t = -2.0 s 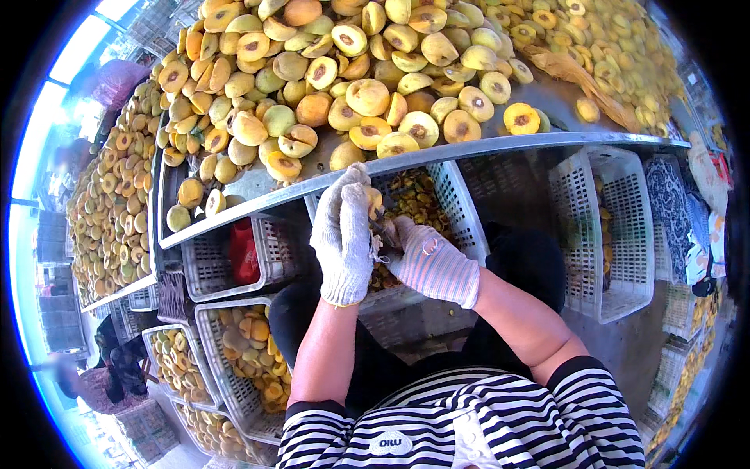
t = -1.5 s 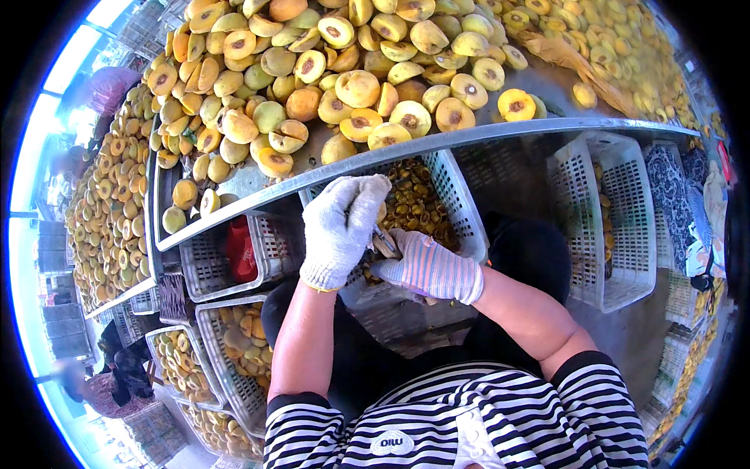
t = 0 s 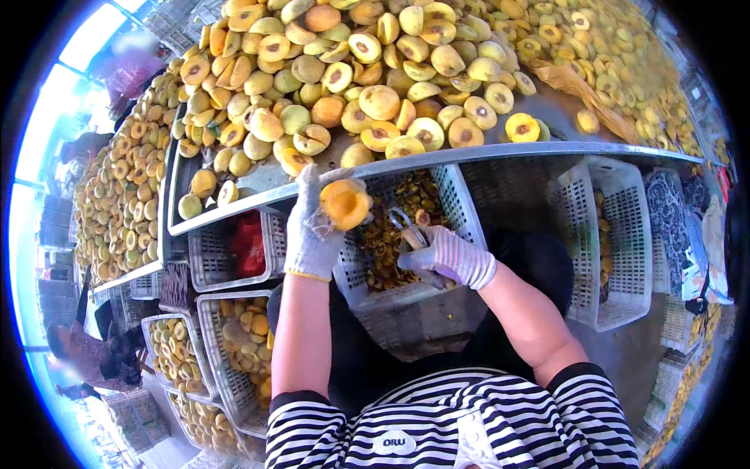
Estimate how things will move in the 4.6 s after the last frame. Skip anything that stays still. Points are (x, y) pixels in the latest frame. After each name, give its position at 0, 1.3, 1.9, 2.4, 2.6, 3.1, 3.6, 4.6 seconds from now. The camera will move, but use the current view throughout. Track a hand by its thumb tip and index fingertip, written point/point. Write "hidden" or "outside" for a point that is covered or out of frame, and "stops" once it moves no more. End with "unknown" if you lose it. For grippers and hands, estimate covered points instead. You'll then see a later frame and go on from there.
pitting knife with looped blade: (409, 232) hidden (392, 220) (395, 250) (390, 256) (387, 251) (403, 237) (399, 209)
yellow peach half: (227, 195) (381, 217) (369, 207) (383, 221) (390, 227) (380, 228) (310, 235) hidden
left hand: (303, 171)/(343, 173) (393, 239)/(386, 177) (336, 181)/(361, 173) (392, 208)/(392, 191) (393, 212)/(393, 208) (367, 196)/(388, 204) (259, 202)/(301, 196) (291, 156)/(282, 139)
right hand: (399, 262)/(409, 259) (390, 211)/(389, 207) (389, 246)/(401, 226) (371, 270)/(380, 259) (376, 282)/(382, 278) (376, 288)/(382, 282) (392, 266)/(401, 261) (397, 235)/(409, 216)

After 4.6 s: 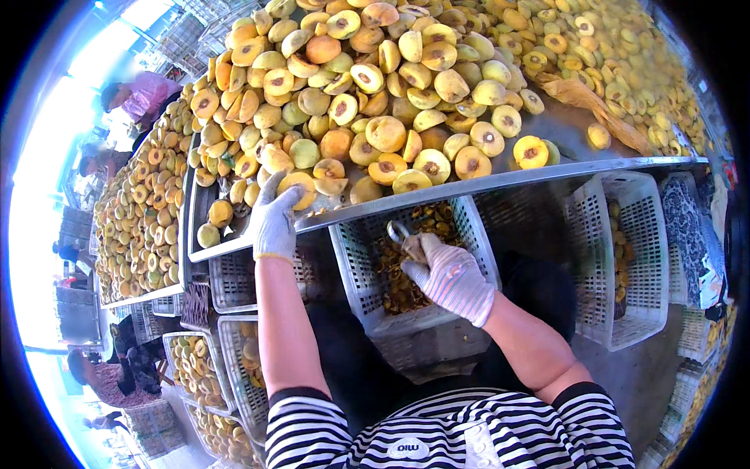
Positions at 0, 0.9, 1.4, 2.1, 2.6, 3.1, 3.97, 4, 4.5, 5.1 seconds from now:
pitting knife with looped blade: (407, 242) (387, 241) (385, 260) (384, 281) (407, 284) (414, 268) (402, 246) (404, 244) (387, 230) (381, 255)
orange-yellow peach half: (296, 190) (359, 233) (365, 235) (382, 260) (407, 270) (375, 253) hidden hidden hidden hidden
yellow peach half: hidden (330, 193) (330, 193) (330, 193) (330, 193) (330, 193) (328, 185) (329, 185) (351, 236) (360, 238)
left hand: (301, 191)/(293, 173) (328, 215)/(354, 203) (345, 228)/(354, 213) (385, 241)/(391, 239) (411, 259)/(420, 252) (363, 214)/(386, 223) (342, 190)/(318, 180) (340, 189)/(316, 178) (314, 219)/(337, 205) (334, 218)/(354, 210)
right hand: (406, 267)/(417, 248) (385, 260)/(397, 246) (378, 281)/(385, 266) (373, 304)/(379, 295) (394, 312)/(391, 291) (404, 298)/(400, 276) (405, 270)/(415, 251) (402, 267)/(413, 249) (381, 256)/(385, 237) (375, 277)/(386, 267)

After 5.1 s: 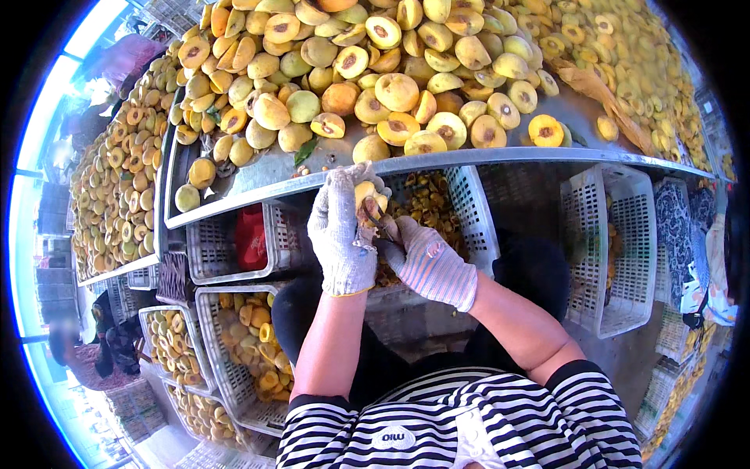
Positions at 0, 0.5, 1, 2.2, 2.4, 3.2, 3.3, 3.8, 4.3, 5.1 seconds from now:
pitting knife with looped blade: (386, 223) (401, 245) (394, 254) (414, 207) (418, 195) (390, 215) (395, 215) (386, 226) (395, 246) (408, 222)
yellow peach half: (370, 202) (399, 217) (402, 229) hidden hidden hidden hidden hidden hidden hidden
yellow peach half: (370, 150) (370, 150) (370, 150) (365, 146) (339, 151) (362, 182) (360, 190) (375, 196) (388, 212) hidden
left hand: (341, 177)/(363, 170) (398, 189)/(406, 193) (380, 182)/(409, 197) (372, 153)/(357, 141) (334, 139)/(330, 129) (332, 166)/(356, 153) (320, 170)/(352, 157) (345, 175)/(363, 165) (349, 176)/(396, 181) (340, 136)/(310, 115)
right hand: (378, 247)/(390, 236) (379, 274)/(384, 253) (389, 286)/(382, 267) (403, 234)/(416, 219) (405, 218)/(412, 206) (384, 243)/(389, 216) (386, 245)/(392, 215) (380, 251)/(381, 236) (391, 273)/(397, 284) (412, 243)/(422, 230)

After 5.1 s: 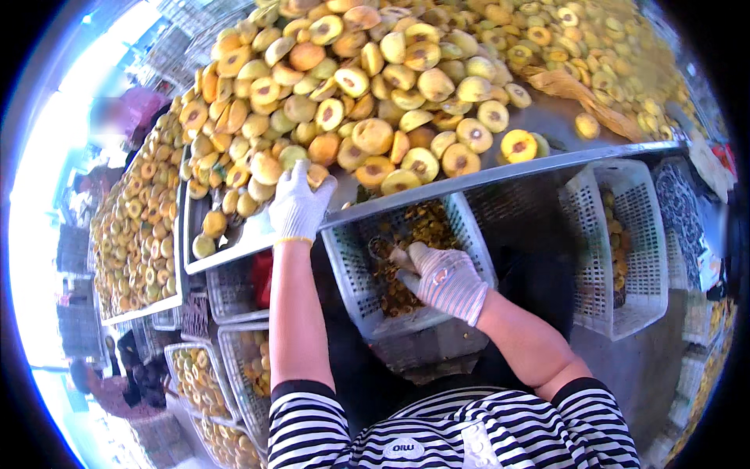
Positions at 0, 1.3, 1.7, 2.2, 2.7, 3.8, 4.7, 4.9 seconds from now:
pitting knife with looped blade: (395, 254) (394, 210) (379, 249) (376, 247) (378, 244) (392, 241) (397, 269) (399, 253)
orange-yellow peach half: (315, 176) (370, 239) (352, 233) (349, 230) (353, 229) (345, 230) (374, 254) (374, 234)
left hand: (330, 183)/(303, 167) (318, 213)/(365, 202) (307, 212)/(348, 199) (305, 216)/(340, 201) (320, 211)/(349, 197) (309, 214)/(339, 197) (360, 216)/(383, 234) (356, 222)/(373, 210)
right hand: (400, 273)/(409, 260) (376, 236)/(382, 226) (370, 276)/(380, 257) (367, 275)/(375, 259) (366, 269)/(373, 273) (393, 265)/(399, 246) (397, 289)/(408, 274) (405, 281)/(396, 270)

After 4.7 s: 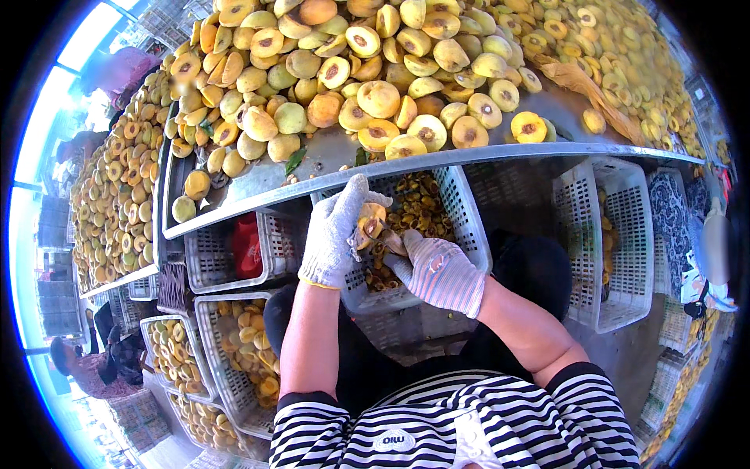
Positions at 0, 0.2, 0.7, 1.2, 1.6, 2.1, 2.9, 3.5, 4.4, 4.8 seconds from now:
pitting knife with looped blade: (391, 240) (396, 223) (402, 255) (393, 261) (400, 236) (410, 230) hidden hidden (377, 219) (387, 251)
orange-yellow peach half: (369, 223) (374, 200) (381, 219) (388, 238) (351, 206) hidden hidden hidden hidden hidden
orange-yellow peach half: (379, 135) (379, 135) (379, 135) (379, 135) (379, 135) (379, 135) (405, 176) (424, 172) (361, 190) (376, 216)
left hand: (358, 180)/(380, 202) (356, 184)/(373, 174) (405, 211)/(396, 204) (404, 215)/(403, 223) (303, 168)/(356, 174) (267, 218)/(249, 199) (383, 200)/(368, 173) (334, 145)/(370, 146) (332, 176)/(345, 164) (396, 209)/(388, 188)
right hand: (391, 262)/(402, 246) (401, 254)/(391, 242) (389, 267)/(391, 268) (377, 302)/(380, 281) (390, 267)/(398, 259) (394, 261)/(403, 243) (407, 195)/(405, 165) (429, 188)/(424, 161) (374, 243)/(375, 230) (371, 274)/(374, 268)

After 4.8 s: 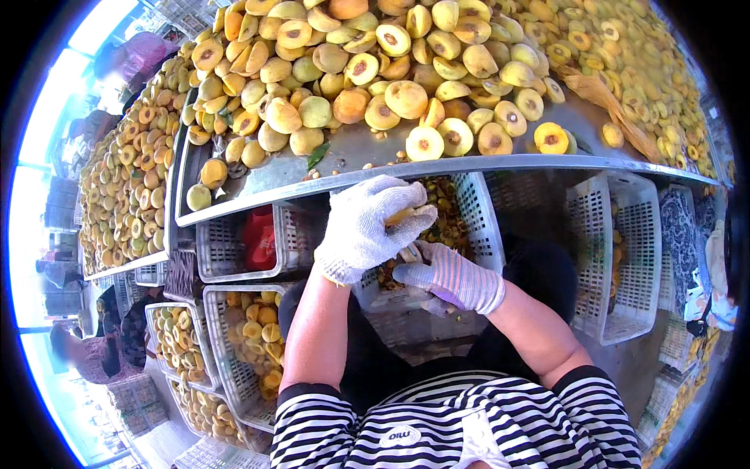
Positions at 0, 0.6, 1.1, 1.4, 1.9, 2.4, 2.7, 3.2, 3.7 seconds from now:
pitting knife with looped blade: (409, 251) (401, 251) (426, 229) (455, 211) (450, 199) (387, 218) (383, 223) (396, 258) (398, 236)
orange-yellow peach half: (401, 216) (400, 222) (355, 210) hidden hidden hidden hidden hidden hidden
pale yellow peach half: (424, 144) (424, 144) (424, 144) (424, 144) (424, 135) (361, 200) (365, 197) (377, 211) hidden
left hand: (422, 211)/(415, 189) (398, 187)/(416, 195) (312, 172)/(348, 171) (209, 278)/(183, 273) (430, 139)/(409, 125) (309, 166)/(366, 158) (327, 169)/(364, 167) (327, 163)/(385, 172) (241, 226)/(226, 214)
right hand: (392, 274)/(394, 267) (386, 288)/(386, 268) (412, 260)/(419, 254) (432, 228)/(438, 228) (430, 214)/(435, 214) (378, 244)/(379, 226) (373, 247)/(379, 232) (396, 288)/(397, 285) (402, 258)/(415, 239)

